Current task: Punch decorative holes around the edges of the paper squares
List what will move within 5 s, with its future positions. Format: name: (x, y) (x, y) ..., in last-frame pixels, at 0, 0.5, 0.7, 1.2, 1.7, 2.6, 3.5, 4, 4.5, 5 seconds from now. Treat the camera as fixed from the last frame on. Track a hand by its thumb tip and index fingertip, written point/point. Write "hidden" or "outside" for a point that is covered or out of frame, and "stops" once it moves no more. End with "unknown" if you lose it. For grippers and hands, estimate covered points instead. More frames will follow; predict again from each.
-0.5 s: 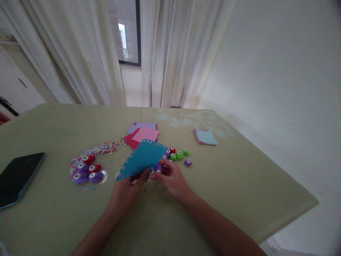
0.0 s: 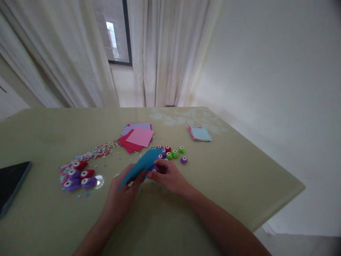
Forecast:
blue paper square: (142, 165) (137, 159) (138, 156) (144, 156) (144, 157) (144, 157) (144, 156) stops
left hand: (145, 171)/(145, 172) (149, 171)/(148, 173) (144, 167)/(142, 176) (143, 167)/(140, 175) (143, 167)/(138, 177) (143, 167)/(139, 177) (143, 167)/(140, 177) (153, 174)/(153, 175) stops
right hand: (145, 175)/(149, 174) (149, 170)/(153, 173) (150, 167)/(153, 173) (147, 172)/(151, 177) (147, 171)/(148, 177) (147, 170)/(149, 180) (147, 169)/(149, 181) (146, 170)/(154, 179) stops

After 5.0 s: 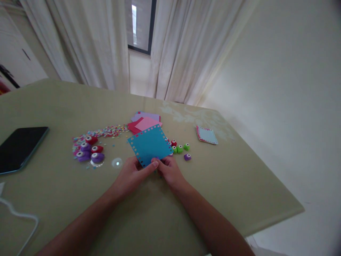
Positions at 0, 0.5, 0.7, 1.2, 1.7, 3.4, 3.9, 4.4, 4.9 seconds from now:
blue paper square: (150, 144) (140, 135) (136, 134) (134, 134) (134, 134) (144, 139) (146, 143) (126, 136) (134, 136)
purple craft punch: hidden (156, 159) (155, 159) (163, 154) (183, 145) (179, 156) stops
purple craft punch: (97, 157) (97, 157) (97, 157) (97, 157) (97, 157) (136, 167) (143, 155) (147, 148) (154, 157)
left hand: (158, 162)/(156, 166) (142, 146)/(146, 155) (139, 144)/(144, 152) (137, 144)/(141, 153) (137, 144)/(138, 150) (145, 150)/(145, 156) (151, 153)/(148, 160) (136, 145)/(135, 149) (141, 144)/(143, 148)
right hand: (152, 158)/(158, 169) (148, 162)/(150, 160) (148, 164)/(151, 156) (165, 147)/(157, 149) (176, 142)/(181, 141) (123, 175)/(132, 163) (155, 156)/(160, 156) (144, 162)/(144, 145) (150, 160)/(150, 153)

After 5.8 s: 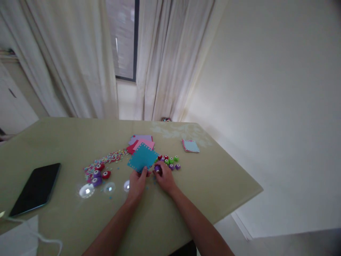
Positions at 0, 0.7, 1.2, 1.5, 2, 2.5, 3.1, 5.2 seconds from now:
blue paper square: (143, 158) (136, 160) (135, 159) (140, 161) (142, 160) (143, 161) (142, 162) (135, 160)
purple craft punch: (158, 169) (148, 168) (150, 168) (151, 168) (150, 169) (150, 169) hidden hidden
left hand: (148, 165)/(148, 170) (143, 167)/(142, 171) (144, 167)/(142, 170) (146, 168)/(144, 171) (146, 170)/(145, 172) (146, 168)/(146, 171) (145, 168)/(145, 167) (136, 162)/(139, 166)
right hand: (155, 171)/(153, 166) (142, 171)/(145, 166) (144, 173)/(147, 168) (146, 172)/(148, 168) (148, 169)/(150, 173) (149, 167)/(149, 173) (149, 166)/(150, 175) (177, 156)/(178, 155)

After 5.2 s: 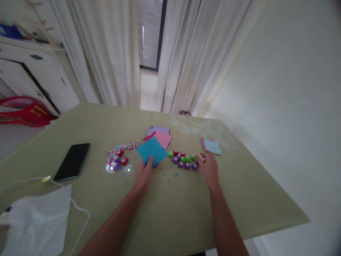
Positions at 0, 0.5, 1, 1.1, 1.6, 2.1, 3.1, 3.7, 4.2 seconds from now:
blue paper square: (152, 151) (148, 149) (145, 147) (150, 150) (150, 151) (155, 153) (158, 154) (159, 157) (160, 157)
red craft punch: (125, 161) (137, 161) (150, 161) (163, 166) (169, 163) (169, 164) stops
right hand: (195, 155)/(197, 155) (113, 164)/(110, 164) (147, 166)/(147, 154) (159, 167)/(162, 160) (170, 161)/(169, 161) (169, 163)/(167, 165) (168, 165)/(165, 165) (169, 165)/(168, 167) (169, 165)/(168, 168)

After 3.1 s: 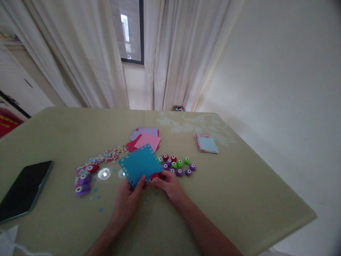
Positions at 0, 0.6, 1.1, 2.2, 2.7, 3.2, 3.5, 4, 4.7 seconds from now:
blue paper square: (141, 165) (143, 168) (143, 169) (144, 169) (144, 169) (144, 171) (142, 170) (143, 170) (129, 164)
red craft punch: (155, 177) (156, 176) (157, 177) (157, 178) (157, 178) (156, 178) (155, 179) (155, 180) (200, 173)
left hand: (145, 176)/(144, 181) (148, 178)/(146, 182) (149, 179)/(147, 183) (150, 179)/(147, 184) (150, 179)/(147, 183) (150, 180)/(148, 184) (152, 182)/(151, 176) (152, 182)/(150, 176) (138, 172)/(138, 172)
right hand: (152, 180)/(150, 178) (154, 178)/(155, 179) (153, 180)/(155, 181) (153, 179)/(155, 183) (153, 179)/(155, 183) (153, 179)/(156, 181) (151, 181)/(153, 183) (150, 181)/(153, 184) (199, 169)/(195, 168)

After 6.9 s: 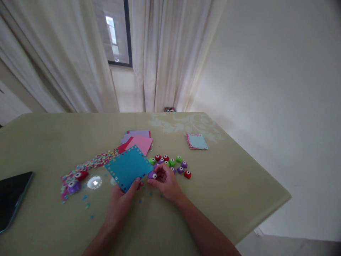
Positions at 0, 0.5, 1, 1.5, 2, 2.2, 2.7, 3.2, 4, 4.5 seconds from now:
blue paper square: (129, 167) (130, 169) (129, 169) (130, 170) (130, 170) (132, 170) (134, 171) (137, 172) stops
left hand: (139, 177)/(138, 183) (140, 179)/(139, 182) (139, 179)/(139, 181) (140, 179)/(140, 182) (141, 179)/(140, 182) (142, 180)/(141, 183) (143, 181)/(142, 184) (144, 182)/(145, 185) stops
right hand: (147, 183)/(155, 174) (145, 185)/(153, 173) (145, 187)/(152, 166) (145, 187)/(151, 166) (147, 183)/(152, 166) (147, 183)/(152, 166) (152, 175)/(152, 177) (150, 178)/(153, 184) (149, 181)/(153, 185) (148, 182)/(153, 185)

